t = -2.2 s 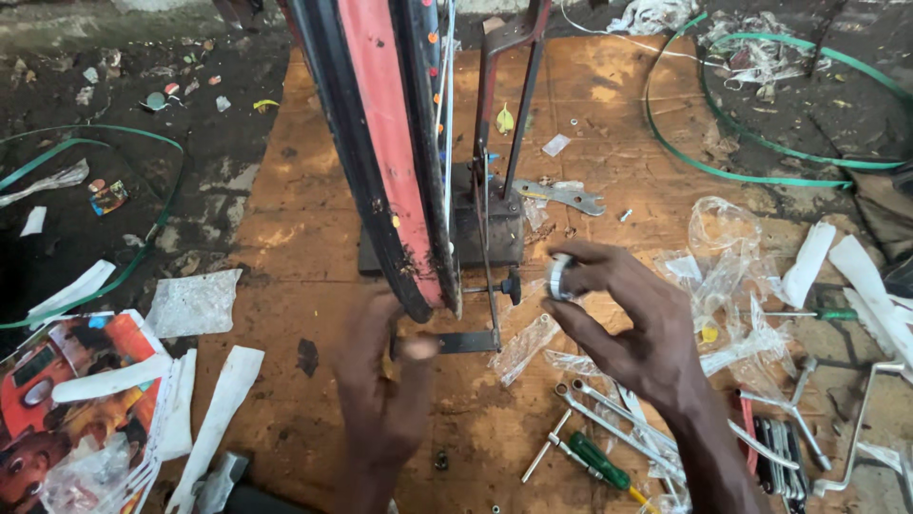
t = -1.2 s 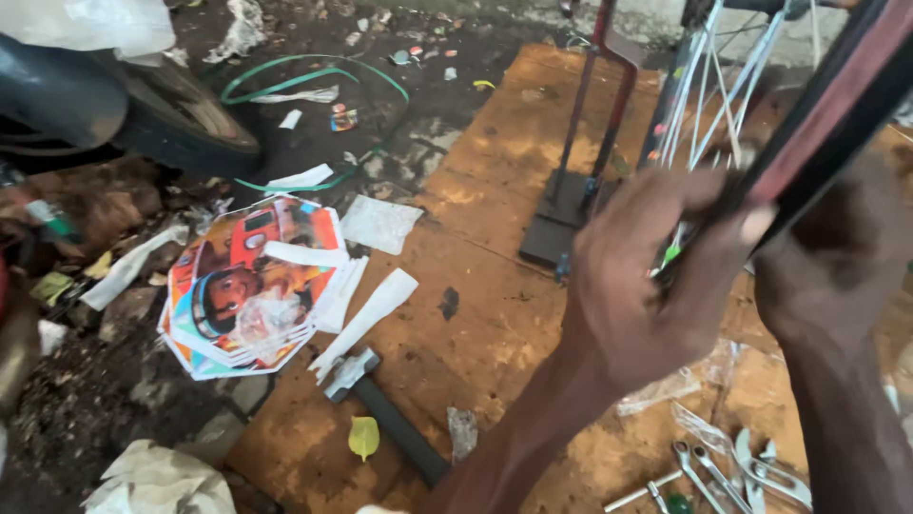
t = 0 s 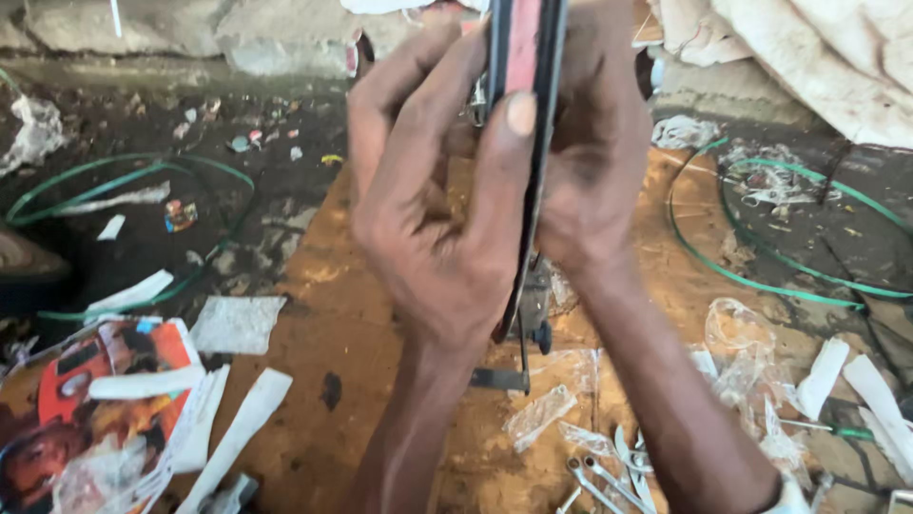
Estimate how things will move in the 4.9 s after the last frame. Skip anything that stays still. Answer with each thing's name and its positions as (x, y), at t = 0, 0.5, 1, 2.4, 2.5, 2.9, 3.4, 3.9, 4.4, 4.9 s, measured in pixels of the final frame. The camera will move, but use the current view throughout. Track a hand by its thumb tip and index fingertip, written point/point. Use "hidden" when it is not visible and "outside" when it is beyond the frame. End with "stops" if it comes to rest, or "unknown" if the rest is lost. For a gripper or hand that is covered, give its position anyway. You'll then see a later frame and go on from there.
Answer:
black bicycle wheel with red rim tape: (521, 86) (531, 71) (506, 96) (527, 83) (521, 76) (515, 72) (511, 88) (515, 82) (530, 94) (514, 105)
round silver spoke wrench: hidden hidden (536, 101) (567, 84) (574, 86) (569, 79) (552, 108) hidden hidden hidden
left hand: (512, 114)/(470, 56) (515, 104)/(474, 39) (498, 124)/(471, 83) (483, 132)/(513, 101) (490, 133)/(514, 100) (483, 132)/(507, 129) (372, 152)/(402, 149) (499, 236)/(487, 211) (509, 232)/(483, 222) (503, 234)/(482, 209)
right hand: (493, 114)/(537, 111) (543, 105)/(525, 98) (521, 130)/(542, 96) (565, 112)/(557, 97) (592, 116)/(584, 82) (586, 112)/(588, 82) (546, 148)/(563, 130) (527, 130)/(516, 66) (507, 127)/(503, 68) (490, 146)/(537, 132)

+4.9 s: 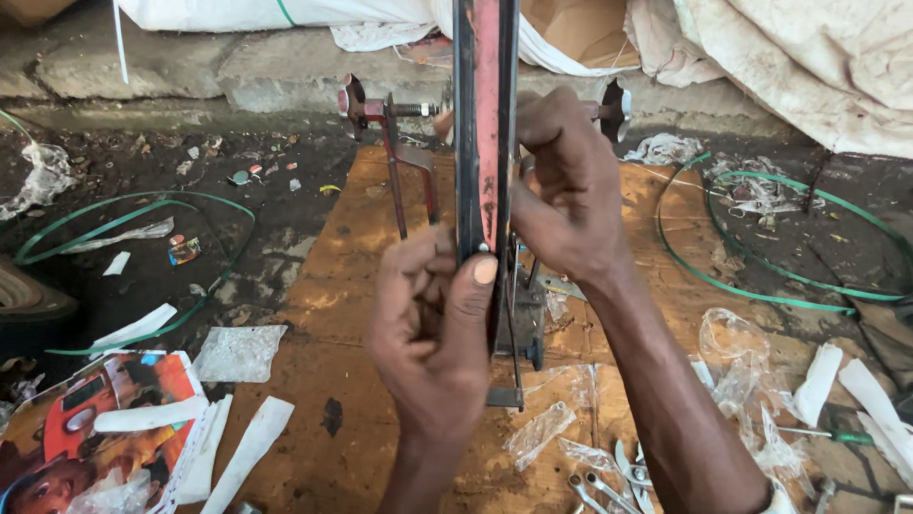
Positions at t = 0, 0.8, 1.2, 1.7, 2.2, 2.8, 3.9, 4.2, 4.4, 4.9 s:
black bicycle wheel with red rim tape: (486, 143) (483, 163) (487, 153) (483, 137) (495, 138) (485, 179) (500, 252) (501, 262) stops
round silver spoke wrench: hidden (539, 83) (542, 99) hidden hidden hidden (541, 401) (535, 403) stops
left hand: (479, 264)/(460, 241) (453, 186)/(490, 174) (442, 303)/(447, 275) (453, 265)/(425, 192) (462, 257)/(427, 195) (457, 262)/(428, 206) (426, 326)/(439, 301) (467, 342)/(450, 310) (477, 338)/(461, 314) (477, 336)/(462, 320)
right hand: (465, 182)/(509, 167) (539, 126)/(557, 111) (524, 135)/(545, 118) (491, 196)/(473, 150) (461, 194)/(451, 145) (489, 211)/(520, 182) (524, 427)/(540, 415) (519, 426)/(536, 416) stops

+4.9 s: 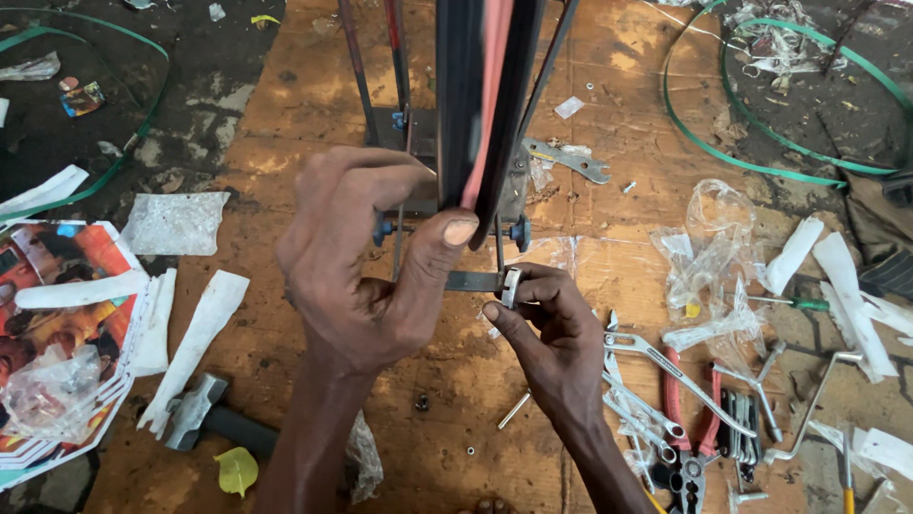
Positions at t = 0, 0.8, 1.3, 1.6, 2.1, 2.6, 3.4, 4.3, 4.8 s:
black bicycle wheel with red rim tape: (482, 107) (467, 118) (511, 97) (505, 100) (515, 83) (432, 65) (437, 72) (436, 83) (439, 86)
round silver spoke wrench: (511, 287) (513, 285) (518, 282) (515, 286) (520, 290) (560, 237) (571, 250) stops
left hand: (451, 214)/(430, 192) (412, 44)/(452, 29) (377, 171)/(417, 212) (348, 228)/(379, 210) (450, 255)/(428, 214) (453, 247)/(432, 225) (456, 245)/(435, 219) (457, 245)/(439, 226) (462, 244)/(439, 227)
right hand: (492, 312)/(511, 302) (496, 309)/(512, 299) (502, 308)/(520, 300) (499, 310)/(517, 302) (505, 313)/(521, 304) (574, 241)/(552, 254) (579, 254)/(561, 273) (580, 245)/(556, 258) (578, 251)/(554, 266)

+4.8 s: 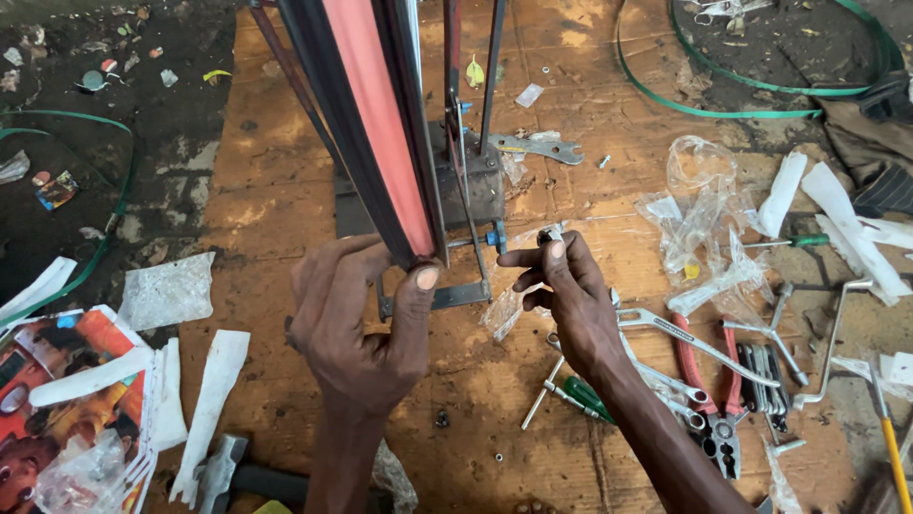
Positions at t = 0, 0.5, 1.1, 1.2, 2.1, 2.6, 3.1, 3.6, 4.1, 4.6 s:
black bicycle wheel with red rim tape: (371, 121) (375, 125) (355, 119) (361, 120) (347, 98) (321, 82) (317, 85) (329, 54) (352, 34) (350, 34)
round silver spoke wrench: (551, 236) (539, 231) (549, 236) (549, 236) (549, 246) (550, 225) (526, 215) (409, 143) hidden hidden
left hand: (429, 267)/(404, 254) (425, 271)/(406, 258) (422, 272)/(410, 256) (411, 270)/(397, 254) (416, 255)/(407, 237) (355, 253)/(380, 230) (385, 260)/(403, 242) (372, 281)/(403, 251) (403, 255)/(376, 230) (403, 244)/(395, 236)
right hand: (556, 241)/(537, 260) (541, 237)/(531, 259) (548, 243)/(537, 263) (547, 244)/(537, 268) (551, 256)/(541, 276) (537, 252)/(542, 236) (516, 248)/(542, 195) (413, 193)/(397, 108) outside (273, 20)/outside

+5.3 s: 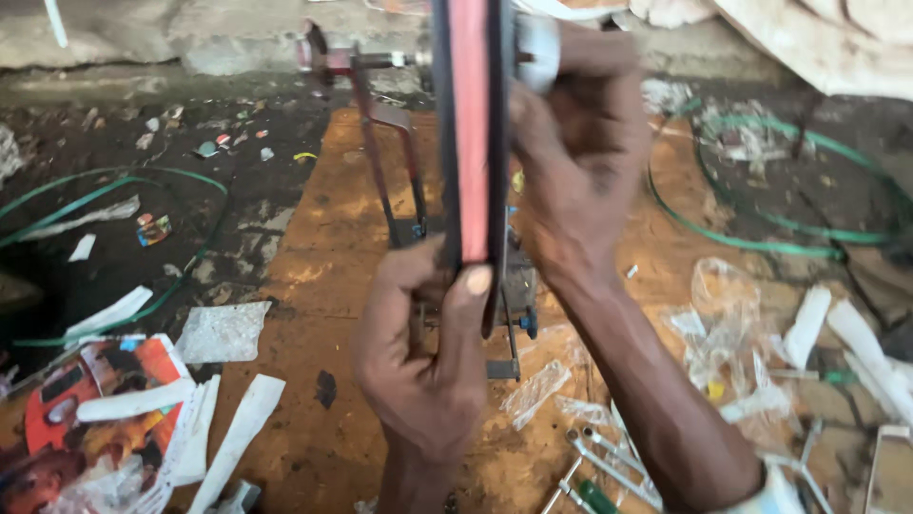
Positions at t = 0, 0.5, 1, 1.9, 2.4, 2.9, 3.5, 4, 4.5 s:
black bicycle wheel with red rim tape: (472, 143) (480, 134) (485, 139) (473, 140) (481, 144) (484, 149) (480, 109) (483, 138) (495, 161)
round silver spoke wrench: (536, 53) (436, 112) (444, 116) (533, 86) (435, 97) hidden hidden hidden hidden
left hand: (472, 277)/(462, 253) (465, 276)/(431, 218) (462, 265)/(427, 200) (467, 254)/(410, 196) (459, 265)/(428, 202) (460, 264)/(431, 198) (467, 267)/(437, 199) (458, 265)/(430, 200) (464, 258)/(435, 201)
right hand: (506, 95)/(553, 49) (455, 117)/(440, 98) (440, 141)/(467, 64) (500, 149)/(545, 99) (501, 107)/(447, 62) (432, 109)/(494, 99) (483, 152)/(524, 139) (485, 127)/(471, 72) (462, 108)/(469, 93)

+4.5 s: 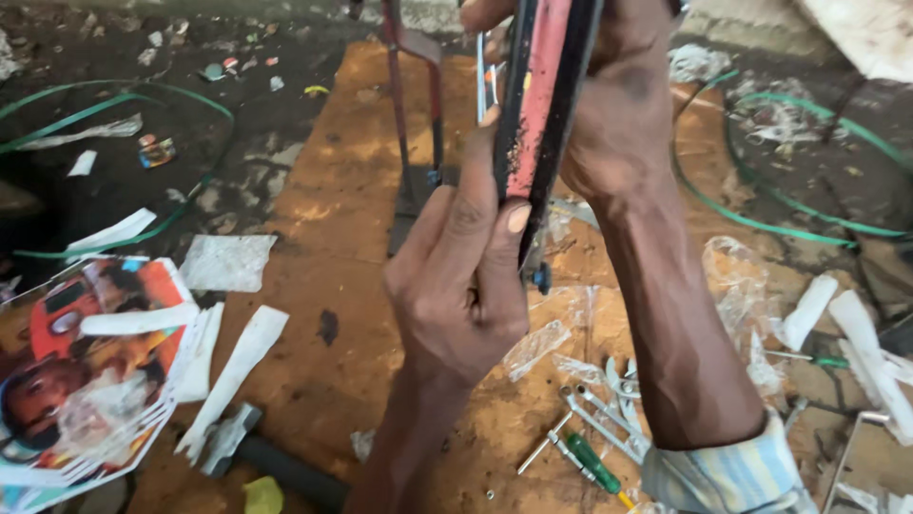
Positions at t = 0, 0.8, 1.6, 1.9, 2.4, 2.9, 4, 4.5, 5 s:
black bicycle wheel with red rim tape: (538, 100) (533, 82) (529, 63) (523, 82) (521, 107) (523, 156) (504, 162) (515, 155) (515, 160)
round silver spoke wrench: hidden hidden hidden hidden hidden (638, 194) (554, 337) stops
left hand: (490, 206)/(468, 139) (501, 205)/(490, 155) (484, 209)/(461, 132) (489, 211)/(460, 143) (495, 211)/(486, 154) (461, 271)/(481, 219) (482, 281)/(465, 252) (493, 280)/(468, 249) (496, 282)/(469, 250)
right hand: (506, 39)/(514, 23) (550, 61)/(572, 37) (571, 7)/outside (491, 68)/(533, 12) (529, 28)/(547, 35) (626, 211)/(619, 217) (524, 347)/(532, 340) stops

